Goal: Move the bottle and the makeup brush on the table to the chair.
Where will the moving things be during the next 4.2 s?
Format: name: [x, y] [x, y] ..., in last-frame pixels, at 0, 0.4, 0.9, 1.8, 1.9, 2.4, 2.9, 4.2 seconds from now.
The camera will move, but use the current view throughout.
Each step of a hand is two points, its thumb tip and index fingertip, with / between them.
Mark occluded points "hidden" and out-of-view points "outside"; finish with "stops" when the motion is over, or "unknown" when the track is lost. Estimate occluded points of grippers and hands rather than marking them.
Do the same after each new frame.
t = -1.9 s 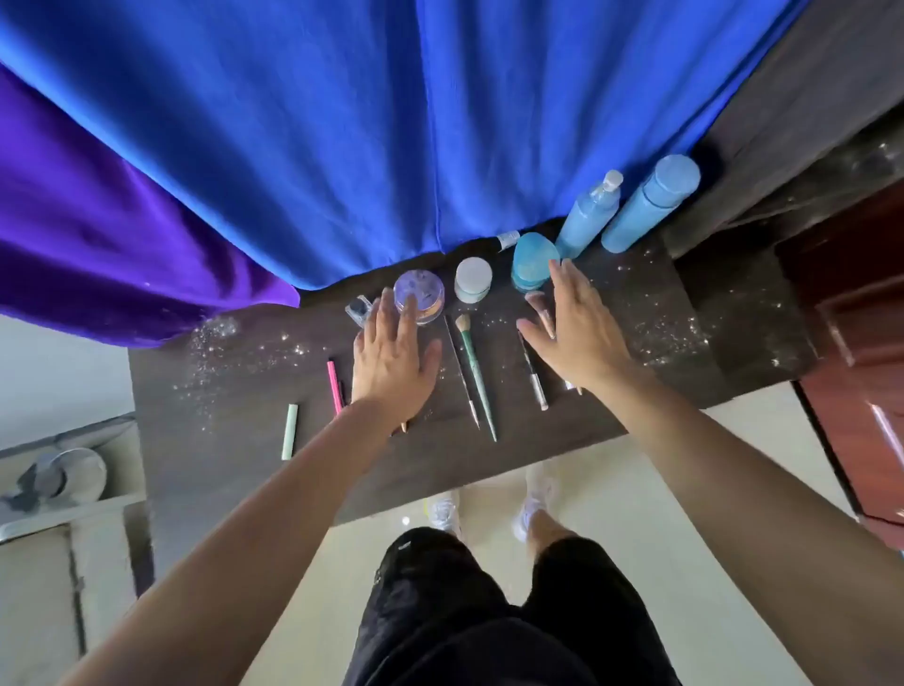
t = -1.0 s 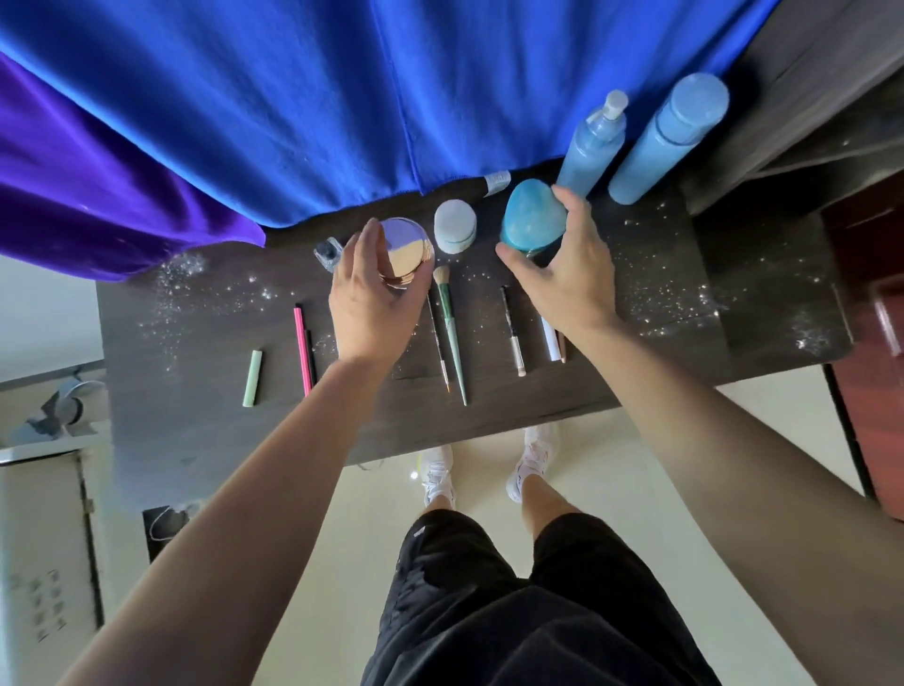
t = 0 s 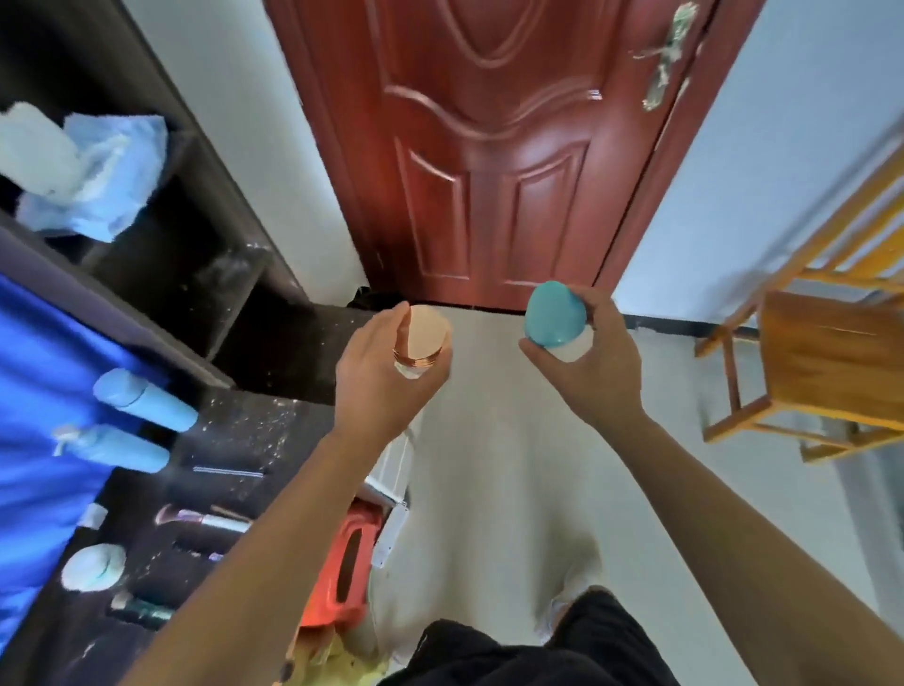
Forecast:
round jar with rose-gold mirrored lid: [421, 337] [692, 255] [834, 194] [858, 275] [841, 291] [801, 305] stops
teal egg-shaped bottle: [555, 315] [809, 263] outside outside [898, 293] [836, 312] stops
left hand: [448, 348]/[405, 308] [724, 266]/[677, 229] [862, 202]/[832, 172] [884, 279]/[848, 264] [866, 296]/[832, 280] [815, 312]/[794, 293] [886, 246]/[859, 231] [579, 236]/[509, 217]
right hand: [521, 340]/[570, 291] [771, 283]/[820, 245] [899, 231]/outside [903, 285]/outside [882, 298]/[901, 284] [823, 320]/[842, 303] outside [622, 119]/[611, 45]

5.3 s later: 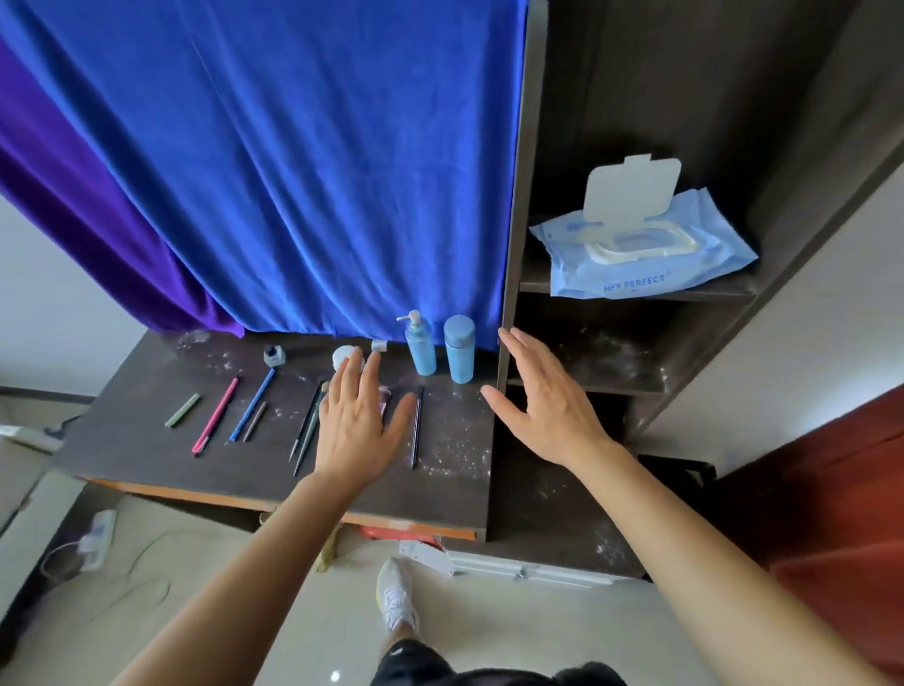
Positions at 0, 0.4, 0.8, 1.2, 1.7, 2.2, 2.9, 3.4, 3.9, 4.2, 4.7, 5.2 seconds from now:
blue pump bottle: [420, 345] [420, 345] [420, 339] [379, 347] [474, 409] hidden hidden hidden hidden hidden hidden hidden
tall blue capped bottle: [459, 348] [459, 348] [460, 343] [451, 365] [574, 491] hidden hidden hidden hidden hidden hidden hidden
left hand: [409, 396]/[372, 353] [403, 369]/[386, 337] [427, 348]/[419, 328] [391, 357]/[379, 338] [486, 429]/[498, 376] outside unknown
right hand: [488, 384]/[506, 323] [432, 371]/[475, 335] [444, 352]/[477, 333] [431, 369]/[467, 350] [538, 484]/[614, 479] unknown

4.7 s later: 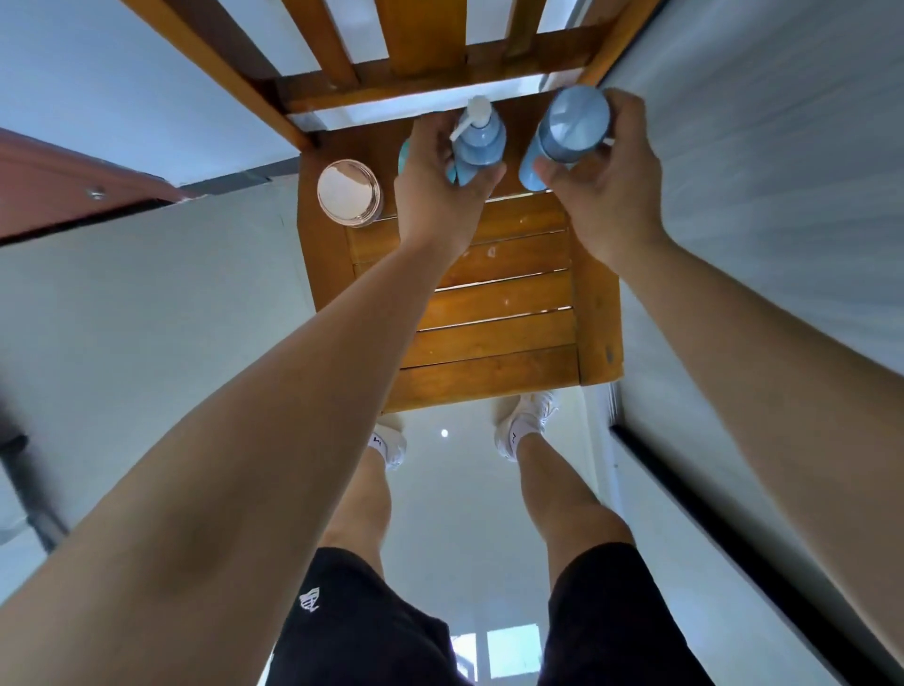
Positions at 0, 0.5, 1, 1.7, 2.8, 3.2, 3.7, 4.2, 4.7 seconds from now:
blue pump bottle: [477, 141] [483, 167] stops
left hand: [499, 167]/[457, 124] [482, 208]/[432, 150] unknown
right hand: [532, 161]/[586, 101] [547, 200]/[620, 98] unknown

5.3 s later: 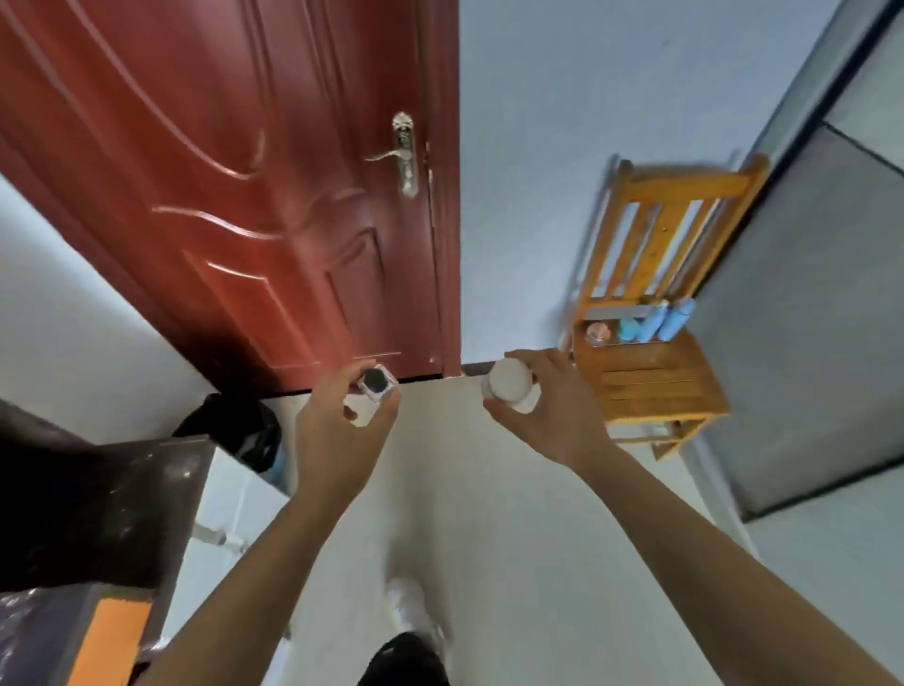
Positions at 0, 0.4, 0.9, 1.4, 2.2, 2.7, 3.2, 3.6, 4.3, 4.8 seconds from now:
small square glass bottle with black cap: [376, 382] [569, 280] [654, 228] [647, 272] [603, 352] stops
small white jar: [508, 382] [647, 302] [725, 255] [700, 273] [629, 347] stops
left hand: [396, 393]/[384, 369] [578, 291]/[570, 269] [666, 233]/[654, 219] [663, 266]/[645, 269] [610, 350]/[601, 346] [630, 233]/[608, 220] [634, 117]/[593, 89] [433, 275]/[322, 250] outside outside
right hand: [487, 401]/[506, 360] [623, 312]/[651, 286] [702, 265]/[729, 243] [686, 279]/[697, 262] [623, 357]/[632, 337] [664, 237]/[667, 219] [657, 88]/[652, 46] [446, 194]/[410, 116] outside outside

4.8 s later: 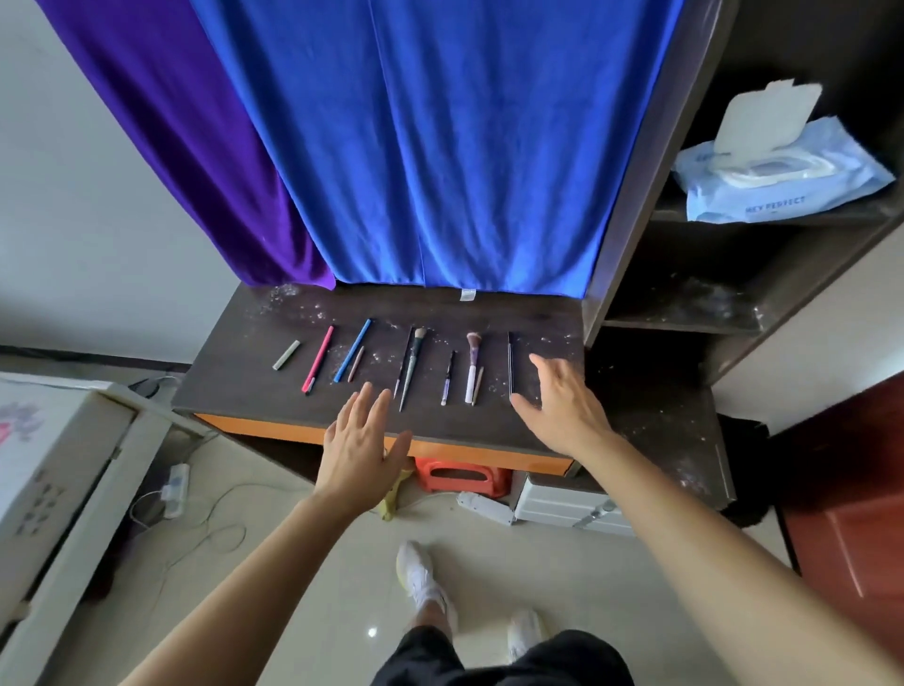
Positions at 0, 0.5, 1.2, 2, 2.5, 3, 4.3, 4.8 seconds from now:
green makeup brush and thin dark brush: [410, 366] [410, 366] [418, 355] [448, 247] [580, 317] outside hidden outside
thin black makeup pencil: [510, 364] [510, 364] [500, 357] [543, 294] [654, 443] outside hidden outside
left hand: [407, 429]/[385, 388] [404, 374]/[393, 361] [406, 370]/[402, 368] [446, 267]/[446, 259] [559, 339]/[567, 318] outside unknown
right hand: [514, 391]/[536, 352] [482, 370]/[506, 349] [500, 370]/[509, 369] [538, 314]/[544, 311] [623, 463]/[640, 465] outside unknown

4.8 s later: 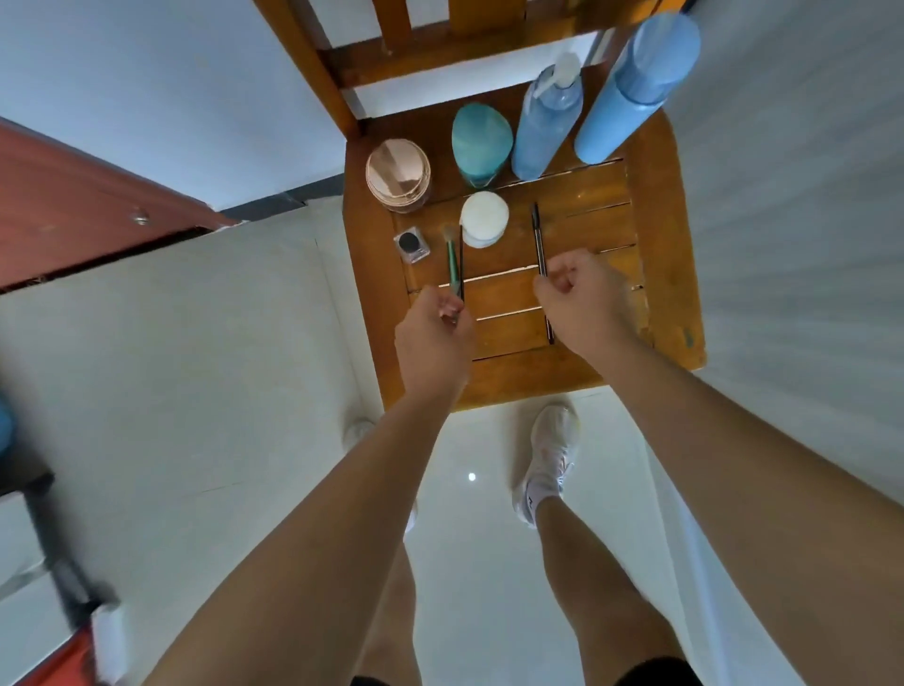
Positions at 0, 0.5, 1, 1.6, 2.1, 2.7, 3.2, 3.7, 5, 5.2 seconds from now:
left hand: [466, 304]/[463, 301] [440, 278]/[397, 234] unknown
right hand: [536, 271]/[546, 262] [579, 242]/[594, 216] unknown

